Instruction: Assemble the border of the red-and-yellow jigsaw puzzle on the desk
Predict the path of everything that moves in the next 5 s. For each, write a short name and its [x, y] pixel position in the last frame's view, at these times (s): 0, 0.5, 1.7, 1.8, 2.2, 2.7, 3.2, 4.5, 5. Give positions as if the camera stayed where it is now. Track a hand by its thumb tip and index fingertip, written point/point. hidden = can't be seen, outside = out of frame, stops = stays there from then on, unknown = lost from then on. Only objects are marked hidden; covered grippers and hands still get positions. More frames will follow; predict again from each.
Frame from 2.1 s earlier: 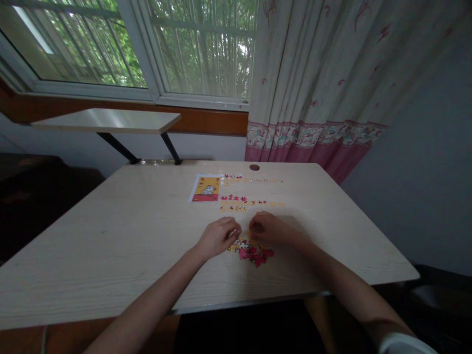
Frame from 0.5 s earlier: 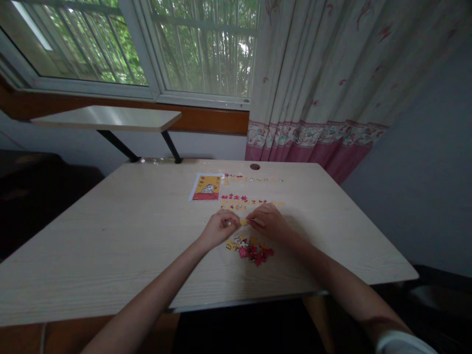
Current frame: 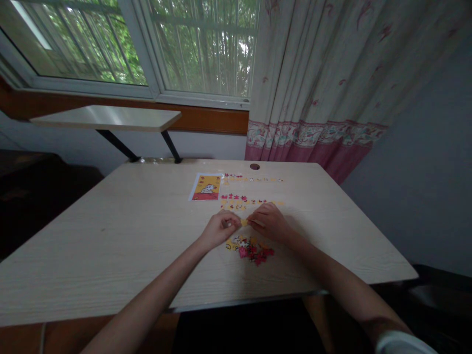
yellow puzzle piece: [244, 222] [265, 194] [251, 208] stops
yellow puzzle piece: hidden hidden hidden hidden hidden hidden [245, 234] [247, 215] [266, 197]
left hand: [239, 223]/[240, 226] [232, 227]/[234, 229] [232, 228]/[233, 231] [232, 228]/[234, 231] [232, 228]/[233, 231] [233, 229]/[234, 232] [238, 234]/[240, 236] [239, 226]/[239, 229] [239, 231]/[237, 235]
right hand: [250, 221]/[250, 222] [271, 196]/[269, 196] [252, 209]/[255, 209] [253, 208]/[254, 209] [253, 211]/[253, 210] [256, 240]/[251, 239] [251, 235]/[249, 235] [251, 215]/[251, 216] [269, 199]/[268, 201]

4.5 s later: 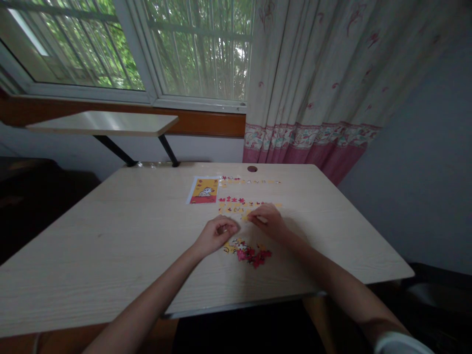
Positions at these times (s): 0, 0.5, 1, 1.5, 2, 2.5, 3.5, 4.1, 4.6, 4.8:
yellow puzzle piece: [244, 217] [263, 200] [255, 198] [232, 184] stops
white patterned puzzle piece: hidden hidden hidden hidden hidden hidden [235, 241] [238, 224] [255, 206] [257, 204]
left hand: [237, 229]/[237, 232] [237, 234]/[235, 237] [237, 235]/[235, 239] [235, 234]/[234, 238] [235, 233]/[234, 237] [234, 234]/[232, 238] [237, 240]/[238, 242] [233, 226]/[233, 229] [235, 231]/[232, 235] [236, 233]/[232, 237]
right hand: [249, 218]/[249, 219] [267, 201]/[266, 203] [259, 197]/[259, 198] [235, 185]/[236, 185] [234, 185]/[234, 185] [244, 233]/[244, 232] [246, 237]/[248, 236] [245, 227]/[246, 225] [261, 209]/[260, 209] [263, 206]/[262, 206]

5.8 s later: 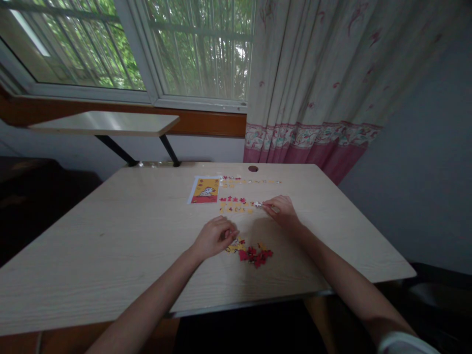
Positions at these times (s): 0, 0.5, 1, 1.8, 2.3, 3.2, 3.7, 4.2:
white patterned puzzle piece: [258, 205] [254, 191] [242, 183] stops
white puzzle piece with black lines: hidden hidden hidden [237, 241] [237, 241] [241, 234] [248, 218] [266, 200]
left hand: [237, 232]/[232, 237] [237, 232]/[233, 237] [236, 233]/[233, 237] [233, 231]/[231, 235] [235, 243]/[237, 240] [240, 234]/[238, 237] [238, 229]/[238, 232] [235, 233]/[235, 235]
right hand: [264, 206]/[264, 206] [258, 192]/[257, 193] [245, 186]/[245, 186] [244, 185]/[243, 186] [254, 228]/[249, 229] [245, 236]/[244, 235] [255, 220]/[254, 221] [270, 201]/[269, 202]

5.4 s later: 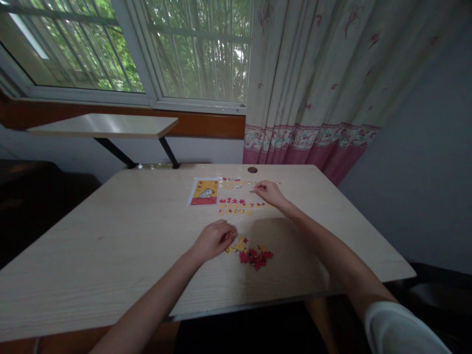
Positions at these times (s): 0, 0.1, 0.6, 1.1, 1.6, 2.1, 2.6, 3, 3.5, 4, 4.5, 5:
yellow puzzle piece with black lines: [227, 250] [227, 250] [227, 250] [229, 247] [237, 231] [242, 235] [262, 205] [262, 204] [258, 210] stops
yellow puzzle piece with red spot: [245, 241] [245, 241] [245, 241] [245, 241] [245, 241] [245, 241] [245, 241] [245, 241] [245, 241] [246, 241] [243, 228] [242, 224]
left hand: [235, 235]/[234, 239] [235, 235]/[234, 238] [230, 233]/[229, 236] [229, 252]/[233, 247] [238, 235]/[239, 235] [240, 240]/[242, 223] [237, 235]/[242, 232] [239, 239]/[244, 235] [240, 236]/[242, 238] [242, 243]/[247, 239] [241, 230]/[240, 231] [239, 227]/[238, 229]
right hand: [256, 190]/[255, 190] [254, 187]/[252, 188] [254, 188]/[252, 189] [256, 225]/[253, 226] [248, 237]/[245, 236] [245, 238]/[243, 237] [268, 206]/[266, 206] [266, 205]/[265, 205] [263, 212]/[260, 211] [261, 212]/[259, 211] [258, 213]/[257, 213] [244, 229]/[245, 224]

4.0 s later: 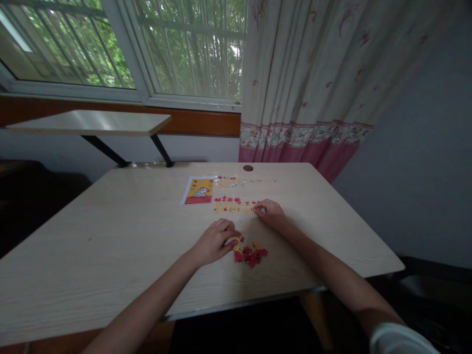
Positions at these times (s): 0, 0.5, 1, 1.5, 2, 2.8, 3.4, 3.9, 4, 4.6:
yellow puzzle piece with red spot: [241, 239] [237, 226] [237, 222] [238, 223] [262, 200] [262, 209] stops
yellow puzzle piece: hidden hidden hidden hidden [234, 238] [234, 238] [234, 238] [232, 225] [230, 223] [244, 215]
left hand: [237, 241]/[242, 238] [236, 228]/[235, 229] [234, 225]/[233, 228] [236, 227]/[236, 230] [230, 232]/[229, 233] [227, 233]/[229, 234] [232, 239]/[233, 238] [232, 228]/[234, 224] stops
right hand: [256, 210]/[255, 210] [253, 211]/[252, 211] [239, 227]/[239, 222] [242, 227]/[242, 222] [264, 206]/[265, 200] [264, 211]/[262, 210] [256, 216]/[255, 216] [243, 231]/[241, 229] [243, 230]/[240, 226] [247, 222]/[246, 215]

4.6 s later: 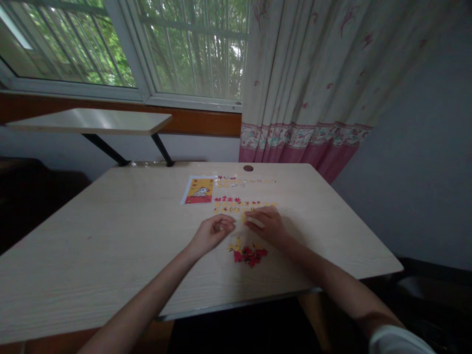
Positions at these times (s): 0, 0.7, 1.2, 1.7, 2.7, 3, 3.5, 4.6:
yellow puzzle piece: [244, 215] [262, 201] [265, 207] stops
yellow puzzle piece: [237, 242] hidden hidden [235, 238] [237, 228] [260, 201] [268, 198] [250, 185]
left hand: [233, 228]/[234, 224] [238, 239]/[240, 236] [235, 235]/[238, 234] [236, 238]/[237, 234] [237, 229]/[235, 227] [233, 227]/[233, 227] [232, 233]/[232, 236] [230, 233]/[231, 236]
right hand: [247, 222]/[246, 215] [265, 206]/[263, 200] [268, 212]/[266, 208] [268, 213]/[266, 210] [241, 232]/[240, 227] [262, 207]/[261, 201] [270, 201]/[269, 195] [252, 186]/[253, 186]

